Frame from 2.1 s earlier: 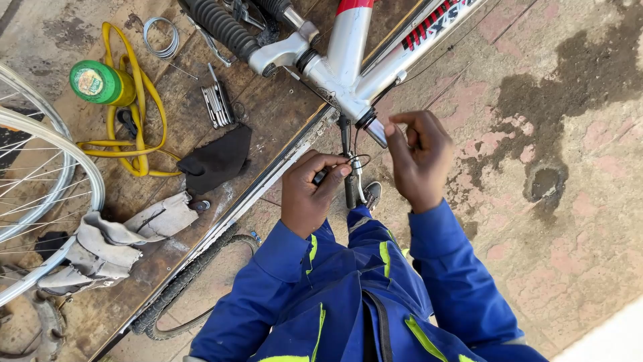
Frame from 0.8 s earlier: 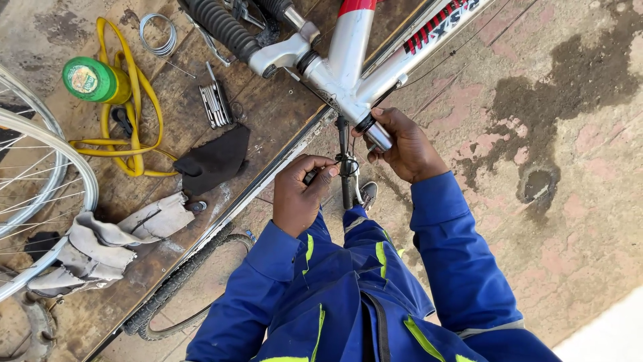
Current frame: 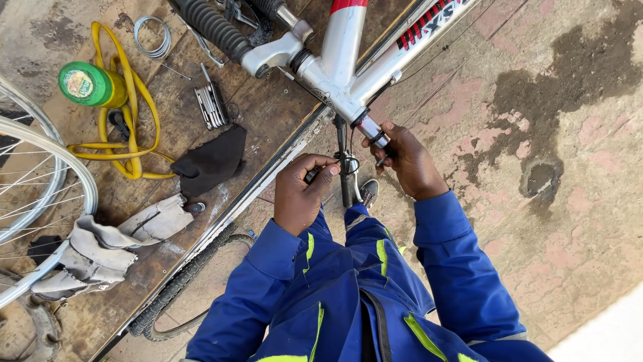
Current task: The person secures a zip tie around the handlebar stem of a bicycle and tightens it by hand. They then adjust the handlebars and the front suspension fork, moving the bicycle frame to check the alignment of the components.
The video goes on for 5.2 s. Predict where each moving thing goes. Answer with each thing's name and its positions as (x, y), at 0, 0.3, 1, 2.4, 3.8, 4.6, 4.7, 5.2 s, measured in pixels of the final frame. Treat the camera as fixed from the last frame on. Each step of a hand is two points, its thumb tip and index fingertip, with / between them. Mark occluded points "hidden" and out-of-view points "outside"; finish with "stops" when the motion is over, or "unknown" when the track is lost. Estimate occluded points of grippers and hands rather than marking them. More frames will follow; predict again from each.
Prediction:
thin black ring: (348, 166) (349, 168) (393, 167) (371, 129) (362, 120) stops
black headset cover ring: (382, 141) (389, 153) (416, 166) (410, 135) (407, 136) (390, 147) stops
black headset spacer: (310, 176) (312, 177) hidden (343, 157) hidden hidden hidden hidden
left hand: (333, 162)/(338, 163) (334, 163)/(338, 164) (382, 170)/(384, 172) (354, 134)/(362, 140) (359, 132)/(360, 140) (358, 129)/(362, 130) (362, 132)/(364, 132) (366, 136)/(369, 136)
right hand: (386, 122)/(368, 140) (388, 131)/(369, 148) (431, 156)/(400, 169) (425, 123)/(394, 138) (422, 122)/(393, 140) (400, 132)/(376, 156) (399, 132)/(378, 158) (408, 132)/(382, 153)

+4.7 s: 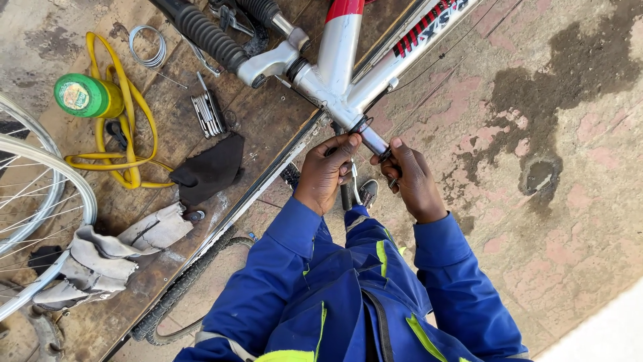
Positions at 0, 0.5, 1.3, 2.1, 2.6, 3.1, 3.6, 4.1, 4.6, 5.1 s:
thin black ring: (360, 126) (357, 127) (376, 144) (394, 165) (384, 158) (374, 159) (377, 150) (374, 146) (359, 128) (357, 128)
black headset cover ring: (387, 155) (391, 152) (407, 129) (415, 154) (403, 151) (394, 156) (400, 147) (405, 149) (392, 150) (384, 153)
black headset spacer: hidden hidden hidden hidden (359, 186) (354, 182) (346, 173) (352, 172) (342, 162) (339, 161)
left hand: (358, 139)/(360, 139) (363, 142)/(366, 142) (370, 157)/(370, 154) (382, 171)/(380, 182) (377, 166)/(384, 160) (367, 171)/(364, 157) (360, 157)/(364, 160) (364, 153)/(363, 159) (348, 141)/(348, 149) (349, 142)/(347, 147)
right hand: (395, 139)/(375, 164) (405, 139)/(379, 159) (424, 119)/(388, 135) (432, 142)/(400, 158) (418, 135)/(386, 155) (407, 141)/(379, 162) (411, 131)/(385, 151) (418, 134)/(390, 153) (403, 136)/(381, 155) (394, 137)/(367, 159)

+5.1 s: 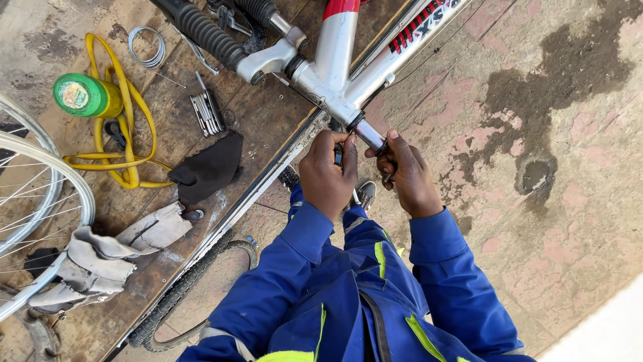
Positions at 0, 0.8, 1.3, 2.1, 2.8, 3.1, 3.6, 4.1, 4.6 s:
black headset cover ring: (383, 148) (377, 142) (376, 140) (364, 127) stops
left hand: (348, 136)/(346, 141) (346, 135)/(345, 141) (346, 134)/(344, 139) (349, 134)/(345, 135) (347, 130)/(347, 130) (347, 129)/(346, 130) (343, 129)/(358, 132) (344, 129)/(358, 134) (348, 131)/(360, 139)
right hand: (393, 131)/(366, 154) (387, 123)/(359, 152) (407, 124)/(369, 142) (365, 138)/(374, 126) (367, 135)/(372, 123) (368, 133)/(373, 119) (385, 124)/(369, 114) (372, 135)/(373, 124) (370, 134)/(376, 126)

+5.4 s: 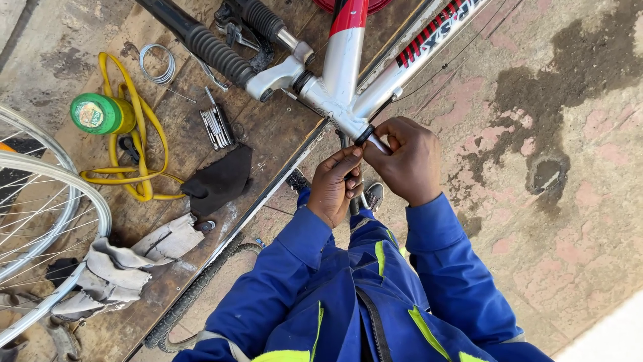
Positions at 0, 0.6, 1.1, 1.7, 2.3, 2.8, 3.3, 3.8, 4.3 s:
black headset spacer: hidden (349, 184) (365, 194) (401, 164) (401, 160) (399, 160) (396, 158) (371, 142) (370, 141)
left hand: (359, 151)/(366, 149) (345, 154)/(368, 161) (359, 158)/(390, 169) (379, 167)/(391, 162) (403, 164)/(397, 161) (402, 162)/(394, 157) (398, 161)/(390, 157) (380, 152)/(382, 158) (370, 146)/(375, 156)
right hand: (367, 142)/(375, 138) (382, 178)/(390, 169) (362, 209)/(365, 199) (392, 171)/(390, 167) (394, 177)/(398, 165) (398, 171)/(401, 159) (390, 174)/(399, 160) (381, 162)/(387, 149) (372, 149)/(382, 141)

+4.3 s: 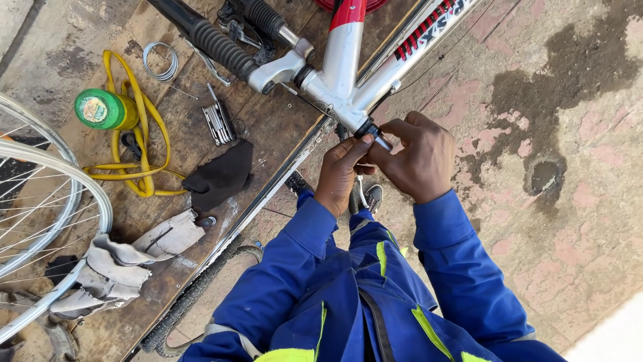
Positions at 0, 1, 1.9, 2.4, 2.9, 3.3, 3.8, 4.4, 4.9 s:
black handlebar with stem and brake levers: (357, 191) (349, 177) (367, 188) (385, 218) (390, 233) (385, 244) (374, 242) (320, 247) (322, 246)
left hand: (371, 137)/(375, 147) (334, 173)/(337, 175) (356, 203)/(348, 177) (392, 239)/(381, 200) (407, 254)/(400, 247) (413, 261)/(418, 261) (386, 253)/(397, 258) (334, 247)/(347, 243) (348, 246)/(350, 246)
right hand: (373, 140)/(383, 132) (365, 169)/(373, 158) (378, 205)/(394, 202) (402, 238)/(431, 227) (399, 186)/(403, 215) (359, 195)/(362, 197) (399, 210)/(375, 200) (383, 172)/(380, 168) (328, 153)/(323, 155)

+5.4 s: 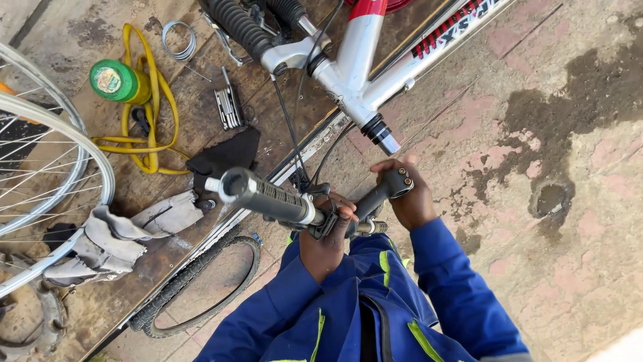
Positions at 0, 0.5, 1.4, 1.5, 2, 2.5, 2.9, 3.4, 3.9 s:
black handlebar with stem and brake levers: (337, 216) (359, 218) (358, 221) (361, 222) (361, 225) (360, 223) (356, 222) (366, 218) (365, 219)
left hand: (348, 202)/(348, 212) (383, 208)/(378, 208) (393, 222)/(370, 190) (386, 233)/(365, 185) (259, 202)/(267, 203) (283, 84)/(284, 30) (281, 54)/(313, 24) (292, 60)/(301, 51) (291, 60)/(302, 49)
right hand: (401, 158)/(375, 165) (392, 176)/(388, 174) (374, 165)/(385, 170) (375, 167)/(388, 171) (373, 173)/(384, 169) (372, 168)/(382, 165) (371, 168)/(381, 166) (379, 164)/(388, 161) (379, 163)/(389, 162)

